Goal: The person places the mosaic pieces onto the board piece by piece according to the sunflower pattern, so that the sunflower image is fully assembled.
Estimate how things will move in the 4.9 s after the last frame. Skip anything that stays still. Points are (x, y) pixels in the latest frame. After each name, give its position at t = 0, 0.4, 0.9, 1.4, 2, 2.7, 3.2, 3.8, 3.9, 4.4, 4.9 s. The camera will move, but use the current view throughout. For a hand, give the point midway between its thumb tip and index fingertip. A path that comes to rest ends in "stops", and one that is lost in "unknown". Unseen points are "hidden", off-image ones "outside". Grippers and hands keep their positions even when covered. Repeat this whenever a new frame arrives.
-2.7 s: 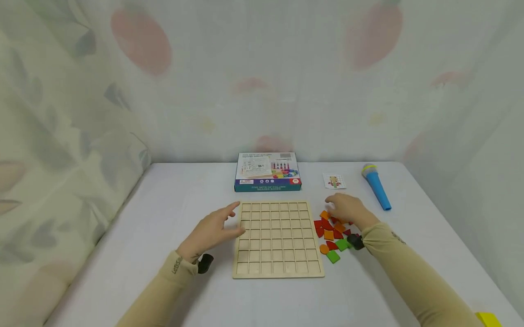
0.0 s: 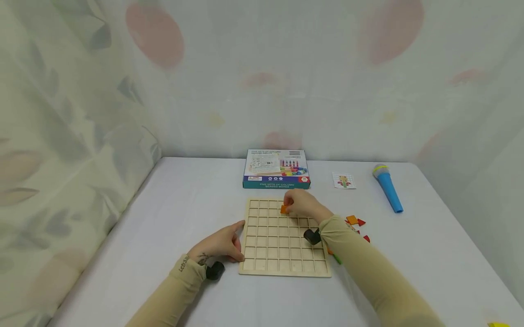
red triangle tile: (361, 223) (361, 223) (361, 223) (361, 221) (360, 220) (315, 196) (274, 209) stops
right hand: (281, 209) (277, 211) (276, 210) (328, 201) (356, 225) (309, 198) (268, 210) (266, 212) (266, 213) (266, 211) (301, 188)

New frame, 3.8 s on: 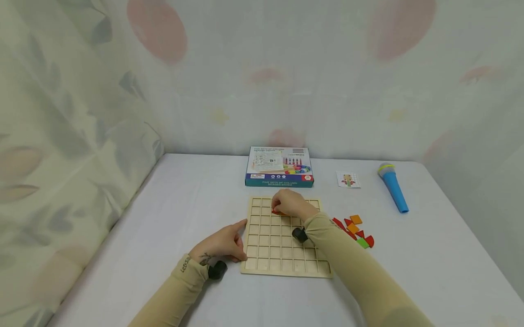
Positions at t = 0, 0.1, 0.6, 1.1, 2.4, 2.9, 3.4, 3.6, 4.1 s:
red triangle tile: (347, 222) (347, 222) (347, 222) hidden (344, 219) (330, 203) (299, 208) (294, 211) (294, 211)
right hand: (268, 211) (268, 211) (268, 210) (304, 187) (337, 221) (323, 206) (296, 208) (291, 212) (288, 212)

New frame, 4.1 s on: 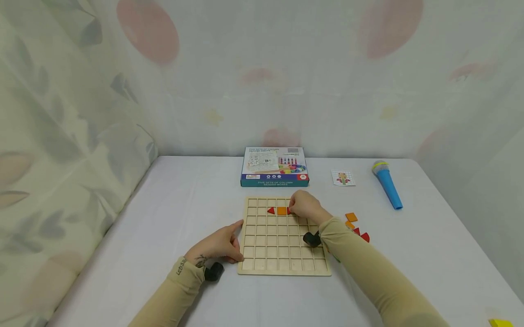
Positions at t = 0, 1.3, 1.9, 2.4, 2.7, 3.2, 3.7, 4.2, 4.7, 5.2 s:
orange round tile: (331, 247) (331, 247) (330, 246) (322, 230) (304, 215) (282, 220) stops
right hand: (284, 212) (326, 239) (324, 250) (318, 233) (298, 216) (276, 219) (275, 221) (276, 220) (318, 189) (344, 213)

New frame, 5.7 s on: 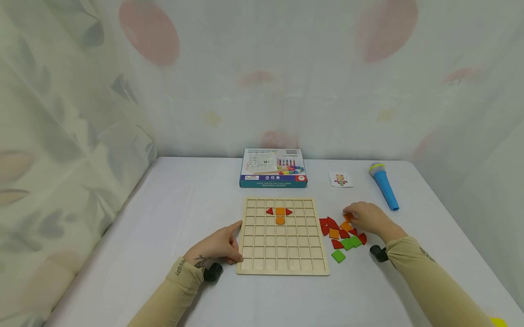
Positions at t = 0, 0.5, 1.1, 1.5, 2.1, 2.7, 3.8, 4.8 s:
orange square tile: (348, 216) (329, 199) (271, 215) (269, 219) stops
right hand: (342, 219) (321, 202) (263, 216) (261, 219) (264, 217) (314, 200) (337, 229) (339, 224)

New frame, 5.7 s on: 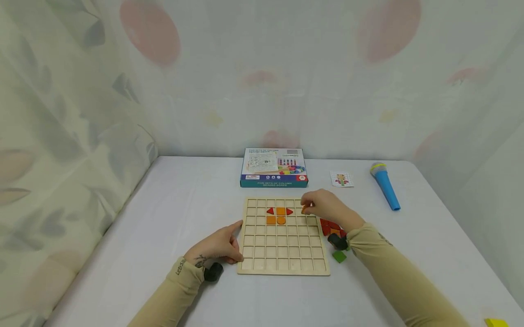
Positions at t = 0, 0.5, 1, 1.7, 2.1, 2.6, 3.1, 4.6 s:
orange square tile: (305, 209) (291, 219) stops
orange square tile: (335, 233) (335, 233) (335, 233) (335, 233) (335, 233) (334, 233) (334, 234) (282, 228)
right hand: (297, 212) (283, 222) (282, 221) (303, 207) (326, 217) (329, 236) (328, 237) (273, 230)

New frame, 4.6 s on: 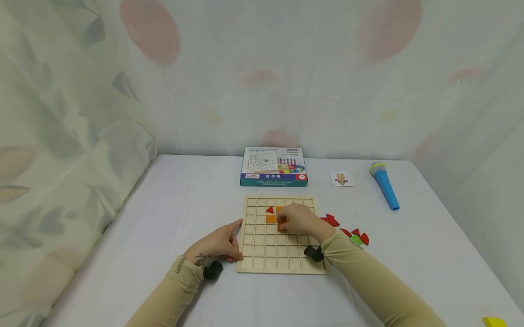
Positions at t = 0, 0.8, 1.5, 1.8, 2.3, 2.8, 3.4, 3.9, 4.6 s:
red triangle tile: (330, 217) (330, 217) (330, 217) (330, 217) (329, 216) (330, 216) (297, 220) (292, 228) (291, 229)
right hand: (273, 229) (271, 229) (319, 207) (323, 213) (322, 212) (325, 214) (291, 223) (285, 230) (289, 218)

